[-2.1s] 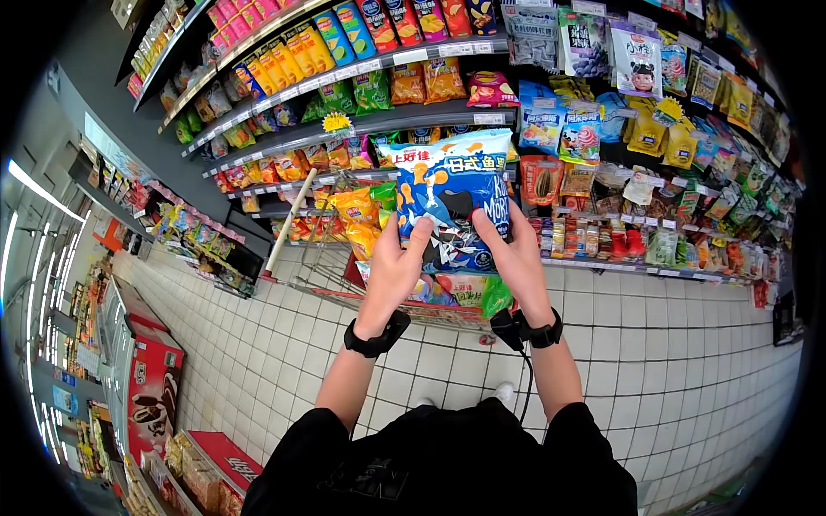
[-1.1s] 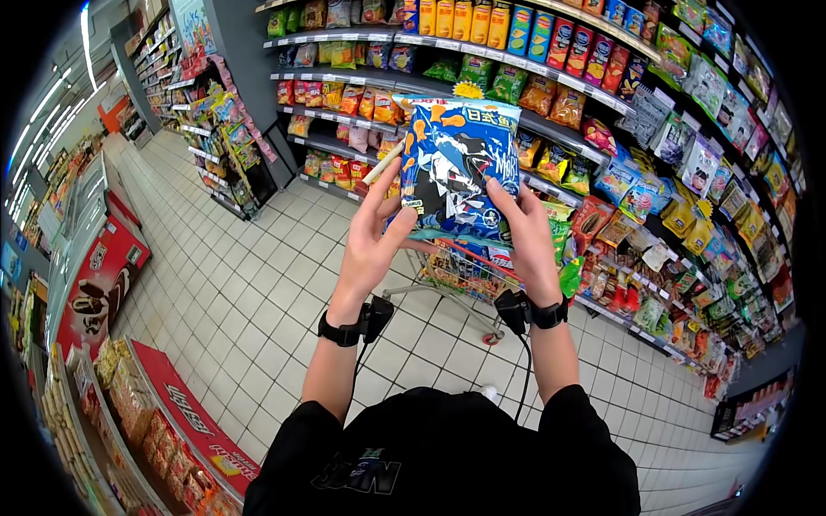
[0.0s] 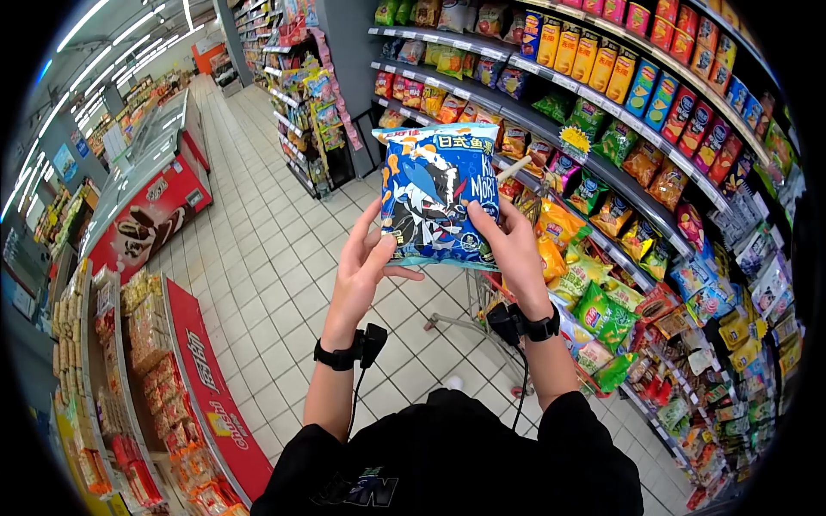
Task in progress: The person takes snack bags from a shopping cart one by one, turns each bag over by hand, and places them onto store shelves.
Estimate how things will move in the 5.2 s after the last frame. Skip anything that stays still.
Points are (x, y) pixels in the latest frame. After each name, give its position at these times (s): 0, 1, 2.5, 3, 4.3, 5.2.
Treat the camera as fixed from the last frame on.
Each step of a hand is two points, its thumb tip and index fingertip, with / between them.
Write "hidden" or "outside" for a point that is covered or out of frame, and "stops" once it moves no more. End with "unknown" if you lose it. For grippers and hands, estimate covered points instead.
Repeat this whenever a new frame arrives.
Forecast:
blue Oishi snack bag: (439, 196) (480, 77) (295, 84) (337, 66) (352, 21) (430, 20)
left hand: (390, 231)/(384, 196) (462, 130)/(465, 99) (273, 93)/(283, 92) (320, 74)/(325, 74) (344, 38)/(346, 30) (411, 30)/(413, 18)
right hand: (472, 202)/(467, 194) (466, 105)/(485, 92) (309, 73)/(308, 83) (348, 61)/(348, 69) (340, 41)/(349, 31) (429, 33)/(445, 32)

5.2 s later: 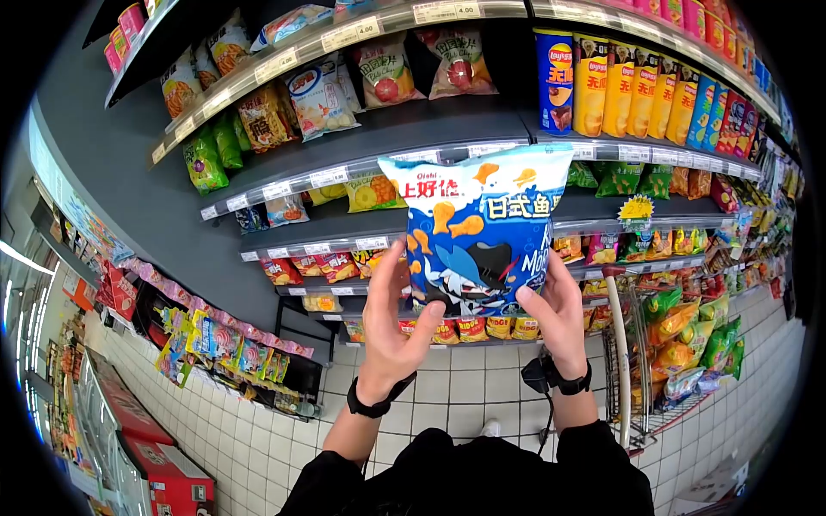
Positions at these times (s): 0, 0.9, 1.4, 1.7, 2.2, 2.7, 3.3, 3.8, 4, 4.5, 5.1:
blue Oishi snack bag: (478, 230) (445, 107) outside outside outside outside outside stops
left hand: (441, 300)/(399, 242) (374, 180)/(344, 126) (386, 12)/outside outside outside outside (422, 4)/outside (457, 329)/(461, 327) (463, 378)/(468, 378) (588, 455)/(594, 445) (703, 509)/(709, 501)
right hand: (516, 288)/(530, 236) (457, 139)/(480, 101) outside outside outside outside outside (549, 322)/(548, 315) (547, 398)/(543, 394) (652, 489)/(654, 482) unknown

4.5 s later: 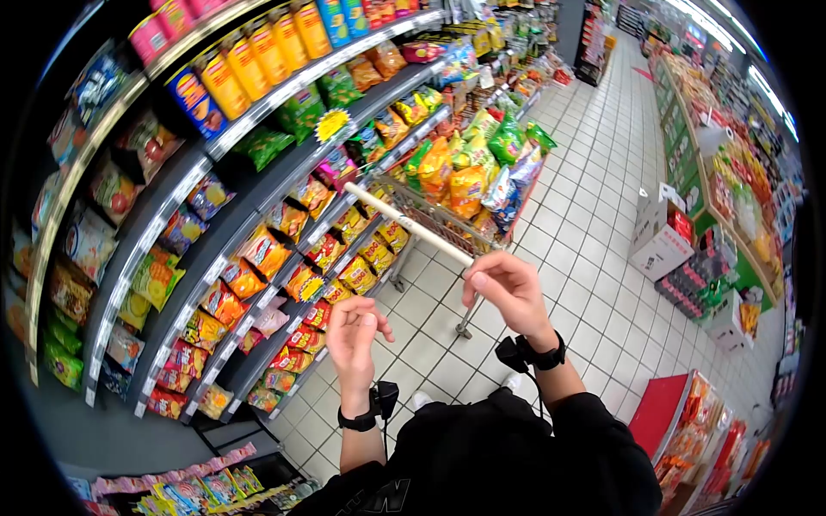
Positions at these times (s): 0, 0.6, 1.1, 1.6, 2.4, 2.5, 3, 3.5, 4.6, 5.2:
green Qinqin snack bag: (539, 137) (539, 137) (539, 137) (539, 137) (547, 130) (544, 132) (552, 122) (573, 94) (604, 81) (616, 91)
left hand: (370, 312)/(370, 299) (629, 235)/(626, 226) (618, 178)/(615, 176) (579, 134)/(566, 132) (552, 128)/(540, 134) (553, 128)/(540, 133) (559, 120)/(548, 124) (583, 104)/(574, 94) (617, 98)/(602, 93) (642, 113)/(626, 111)
right hand: (475, 277)/(468, 271) (680, 233)/(672, 229) (664, 182)/(657, 178) (612, 118)/(608, 118) (550, 118)/(543, 121) (546, 125)/(540, 129) (554, 115)/(549, 119) (577, 94)/(569, 88) (628, 56)/(609, 59) (637, 90)/(625, 90)

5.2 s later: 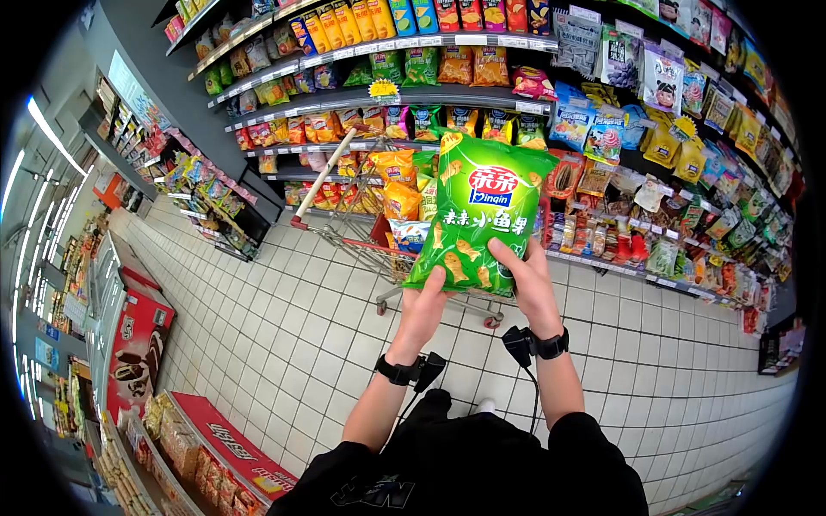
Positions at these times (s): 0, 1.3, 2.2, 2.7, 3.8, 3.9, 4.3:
green Qinqin snack bag: (481, 214) (215, 240) (219, 187) (222, 166) (257, 120) (265, 115) (308, 103)
left hand: (435, 264)/(442, 242) (230, 325)/(191, 287) (194, 205)/(204, 201) (191, 186)/(201, 181) (237, 127)/(239, 120) (245, 122)/(249, 115) (288, 103)/(296, 101)
right hand: (493, 239)/(494, 225) (206, 282)/(219, 260) (224, 176)/(219, 184) (214, 159)/(216, 165) (253, 120)/(271, 118) (259, 115)/(276, 113) (303, 101)/(317, 105)

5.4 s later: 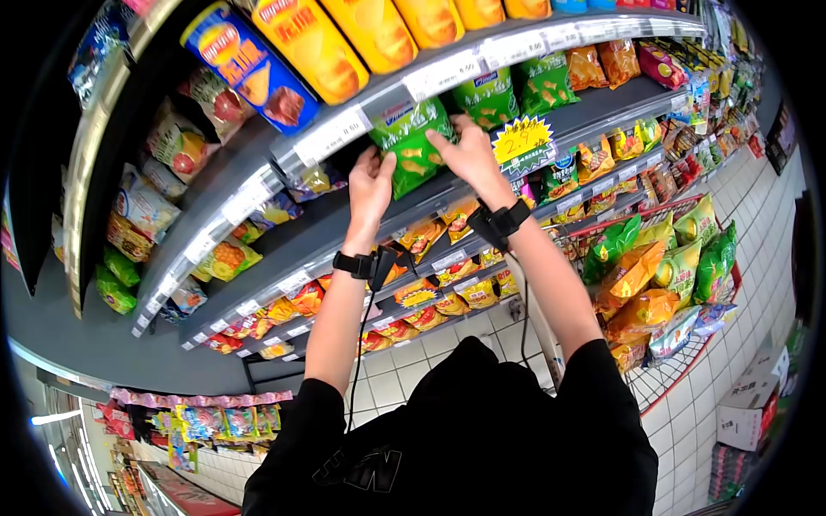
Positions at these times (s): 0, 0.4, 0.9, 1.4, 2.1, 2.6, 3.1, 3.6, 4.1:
green Qinqin snack bag: (413, 135) (413, 129) (430, 147) stops
left hand: (392, 148)/(381, 141) (409, 160)/(390, 146) (409, 180)/(375, 166) (441, 332)/(445, 324) outside outside (689, 478)/(688, 473) (753, 421)/(750, 420) (766, 330)/(764, 327)
right hand: (429, 123)/(452, 114) (437, 145)/(458, 134) (457, 150)/(477, 131) (559, 268)/(547, 276) outside outside (741, 459)/(734, 459) unknown

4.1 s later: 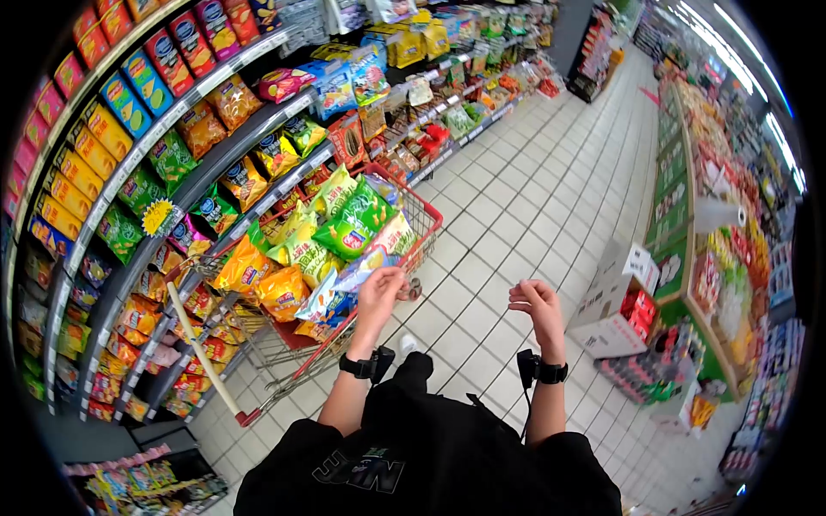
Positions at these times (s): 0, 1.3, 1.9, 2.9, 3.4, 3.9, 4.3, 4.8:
green Qinqin snack bag: (354, 221) (364, 217) (392, 187) (520, 323) (583, 257) (596, 238) (585, 337) (622, 376)
left hand: (398, 271)/(402, 268) (345, 220)/(337, 228) (379, 194)/(343, 186) (562, 364)/(491, 370) (620, 291)/(586, 279) (623, 286)/(587, 272) (615, 372)/(575, 371) (617, 406)/(611, 438)
right hand: (523, 277)/(515, 283) (385, 191)/(382, 184) (417, 161)/(407, 161) (584, 287)/(545, 284) (615, 244)/(584, 230) (625, 228)/(603, 230) (633, 282)/(612, 269) (634, 405)/(620, 355)

